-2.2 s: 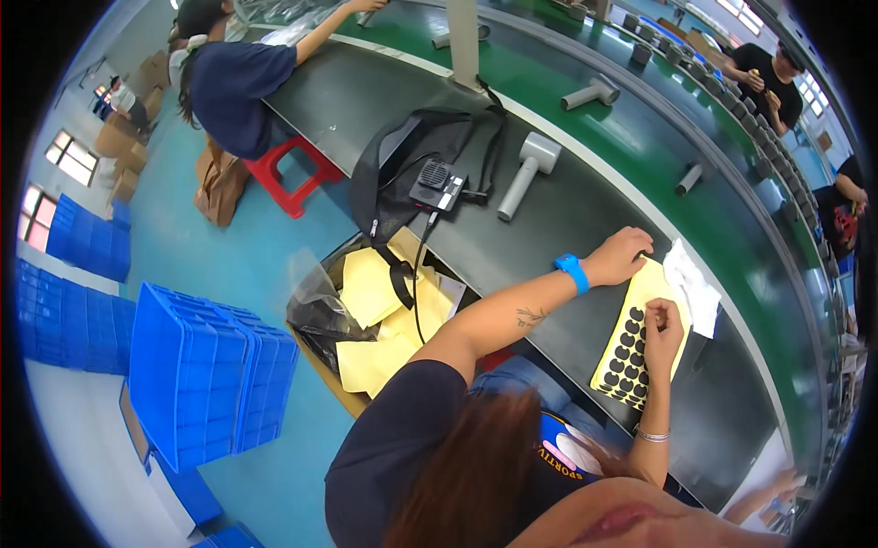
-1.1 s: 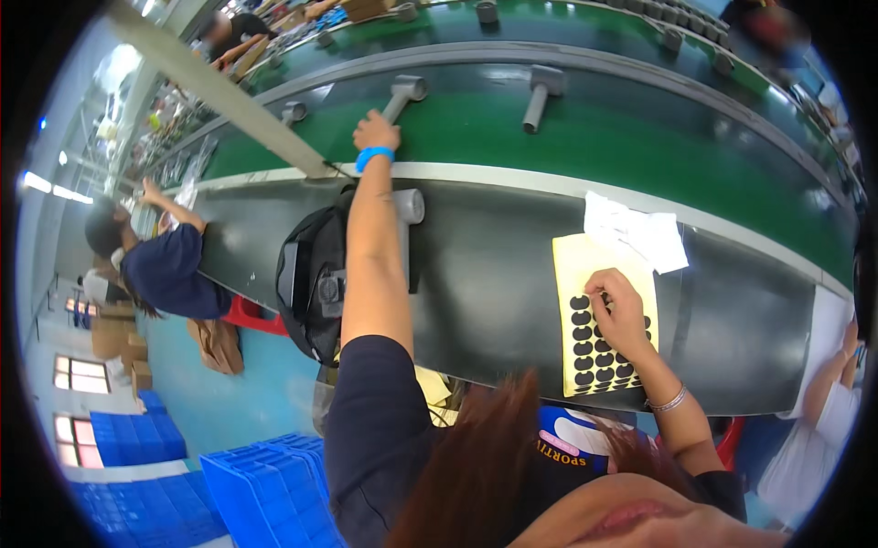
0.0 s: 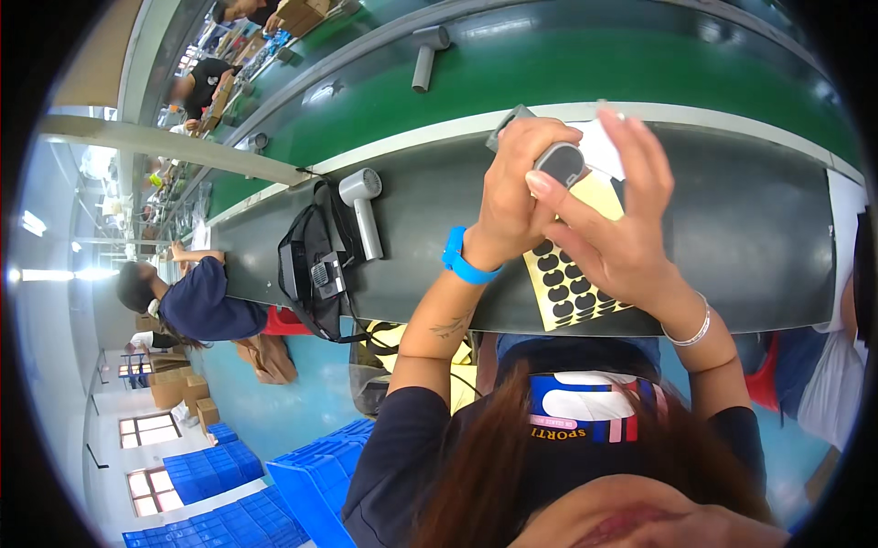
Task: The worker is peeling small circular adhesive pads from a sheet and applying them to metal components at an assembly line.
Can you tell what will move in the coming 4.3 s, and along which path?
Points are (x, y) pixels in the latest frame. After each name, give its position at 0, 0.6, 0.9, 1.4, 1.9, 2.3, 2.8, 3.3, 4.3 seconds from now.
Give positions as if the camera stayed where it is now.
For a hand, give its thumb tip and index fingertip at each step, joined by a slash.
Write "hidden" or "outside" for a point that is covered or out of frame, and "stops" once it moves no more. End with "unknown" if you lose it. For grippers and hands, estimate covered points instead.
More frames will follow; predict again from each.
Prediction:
gray hair dryer body: (540, 149) (433, 23) (385, 65) stops
gray hair dryer body: (427, 52) (427, 52) (427, 52) (362, 70) (452, 97) (477, 115) (547, 155) (531, 149) (444, 30)
left hand: (575, 174)/(572, 133) (449, 42)/(427, 39) (439, 65)/(417, 67) (371, 51)/(357, 52) (509, 122)/(467, 76) (526, 137)/(465, 84) (554, 177)/(502, 124) (553, 168)/(497, 121) (496, 146)/(479, 123)
right hand: (552, 221)/(546, 178) (606, 163)/(615, 121) (594, 177)/(593, 148) (595, 182)/(592, 162) (593, 173)/(587, 154) (594, 177)/(589, 158) (570, 199)/(586, 109) (569, 157)/(578, 105) (412, 72)/(412, 54)

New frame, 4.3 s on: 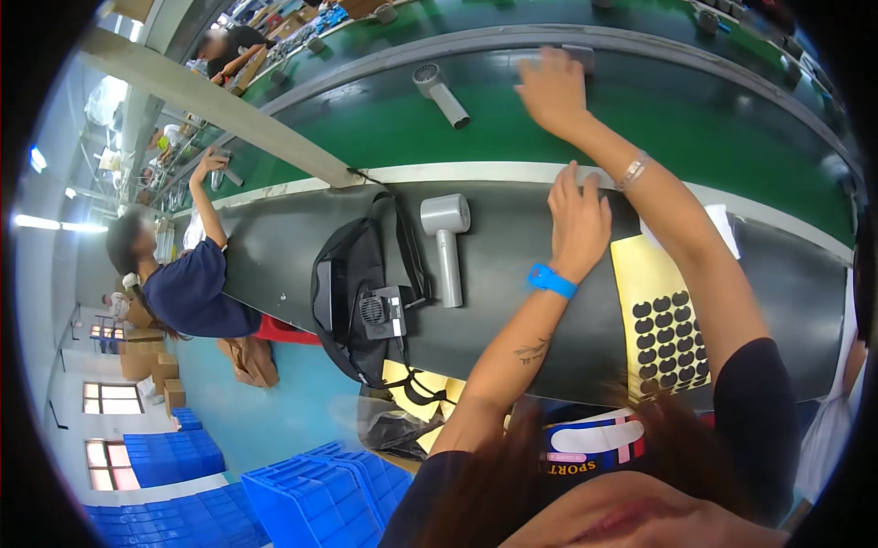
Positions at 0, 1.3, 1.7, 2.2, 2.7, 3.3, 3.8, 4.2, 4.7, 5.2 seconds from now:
gray hair dryer body: (438, 92) (477, 64) (378, 103) stops
gray hair dryer body: (573, 60) (527, 77) stops
black round adhesive pad: hidden hidden hidden hidden (666, 296) (662, 302) (669, 311) (695, 272) (723, 241) (711, 236)
left hand: (601, 204)/(590, 175) (618, 209)/(610, 175) (608, 205)/(601, 176) (650, 249)/(661, 231) (654, 273)/(665, 251) (647, 280)/(660, 257) (648, 278)/(660, 254) (652, 277)/(664, 254) (663, 271)/(670, 247) (654, 269)/(664, 246)
right hand: (514, 92)/(518, 72) (451, 105)/(461, 83) (515, 165)/(518, 133) (696, 285)/(697, 273) (672, 294)/(679, 289) (672, 302)/(673, 298) (674, 307)/(675, 299) (706, 280)/(708, 274) (731, 250)/(731, 246) (717, 245)/(719, 244)

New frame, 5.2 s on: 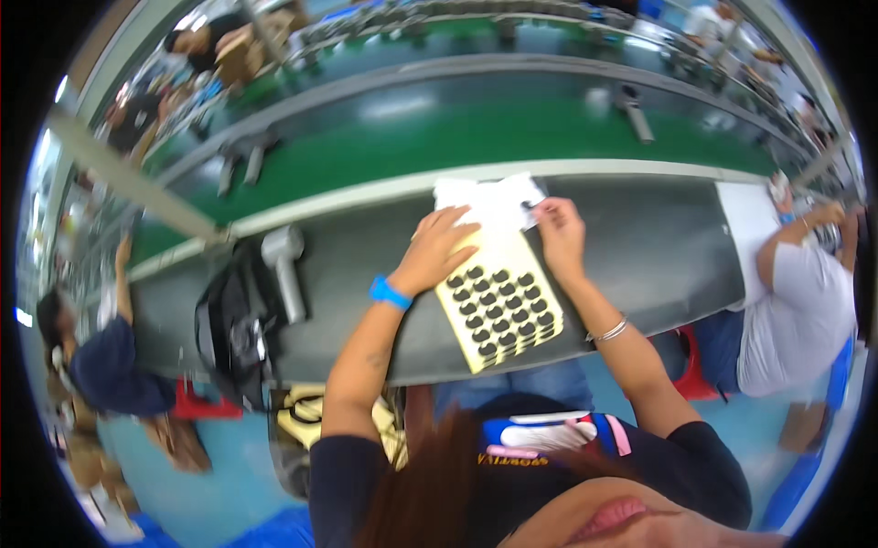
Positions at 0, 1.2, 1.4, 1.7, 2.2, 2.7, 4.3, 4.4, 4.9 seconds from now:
gray hair dryer body: (635, 112) (635, 112) (635, 112) (635, 112) (591, 102) (556, 149) (510, 259) stops
black round adhesive pad: (527, 205) (531, 215) (536, 214) (534, 215) hidden hidden (523, 288) stops
left hand: (472, 250)/(477, 227) (582, 343)/(638, 288) (599, 289)/(644, 224) (591, 269)/(632, 207) (566, 291)/(648, 268) (524, 184)/(521, 106) (523, 331)/(520, 271) stops
right hand: (535, 211)/(538, 210) (539, 229)/(542, 217) (542, 229)/(545, 216) (542, 232)/(545, 218) (598, 135)/(617, 113) (558, 164)/(582, 113) (541, 284)/(566, 246) stops

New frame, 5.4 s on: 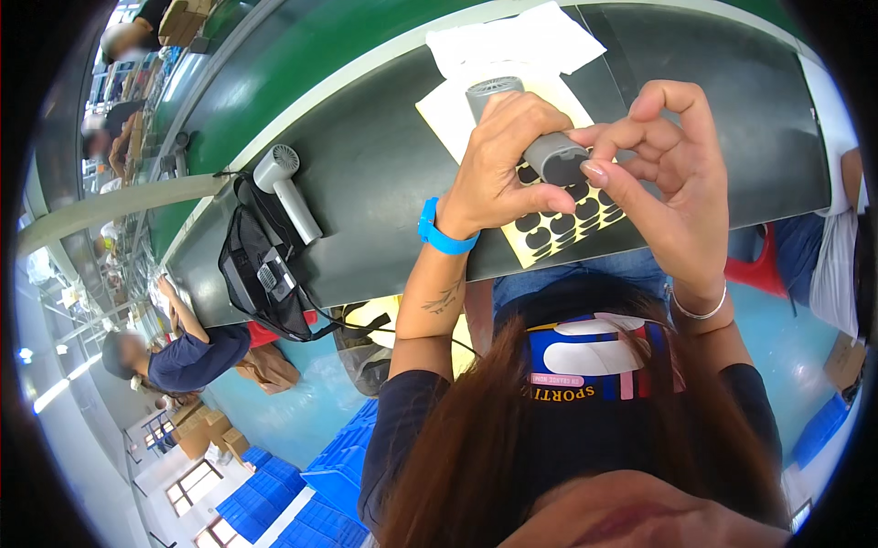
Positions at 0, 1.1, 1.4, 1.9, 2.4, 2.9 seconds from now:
gray hair dryer body: (535, 140) (545, 135) (543, 140) (535, 137) (440, 58) outside
black round adhesive pad: (564, 169) (564, 168) (567, 171) (563, 169) (458, 121) hidden
left hand: (581, 225)/(563, 139) (590, 200)/(557, 138) (588, 196)/(553, 134) (586, 188)/(550, 134) (495, 102)/(483, 101) outside
right hand: (596, 163)/(630, 110) (599, 166)/(630, 107) (600, 166)/(633, 108) (594, 160)/(632, 105) (606, 45)/(613, 21) (611, 47)/(615, 38)

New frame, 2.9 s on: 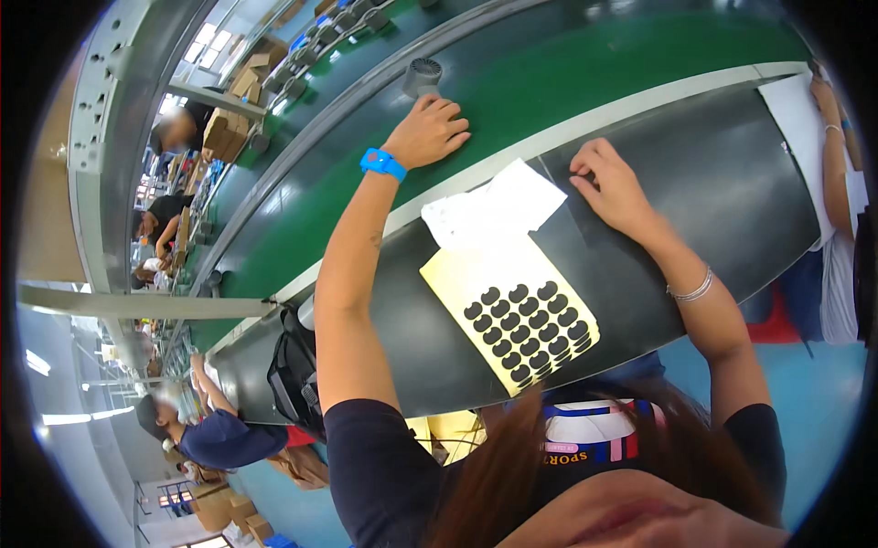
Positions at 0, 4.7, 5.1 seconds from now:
gray hair dryer body: (423, 85) (296, 182) (296, 182)
left hand: (467, 139)/(461, 130) (301, 445)/(248, 443) (254, 519)/(196, 506)

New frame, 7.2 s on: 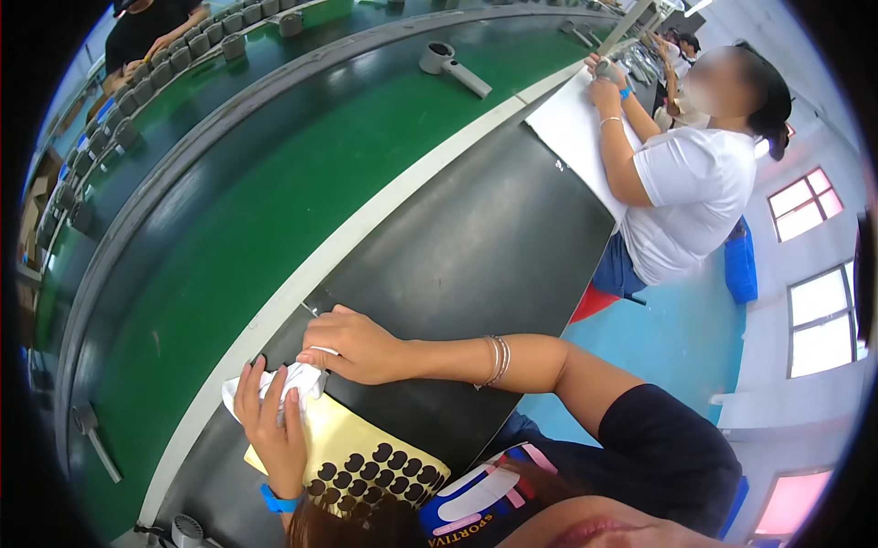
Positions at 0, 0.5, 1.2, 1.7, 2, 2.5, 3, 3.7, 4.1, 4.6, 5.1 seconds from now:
white wiping cloth: (291, 381) (289, 381) (291, 384) (289, 384) (288, 383) (289, 378) (284, 383) (301, 356) (297, 358) (294, 371) (294, 382)
right hand: (303, 360)/(316, 358) (305, 360)/(317, 360) (305, 363)/(317, 360) (303, 361)/(317, 359) (303, 361)/(315, 358) (306, 371)/(310, 356) (302, 362)/(316, 355) (321, 312)/(326, 306) (321, 317)/(321, 307) (305, 352)/(316, 346) (299, 363)/(320, 355)

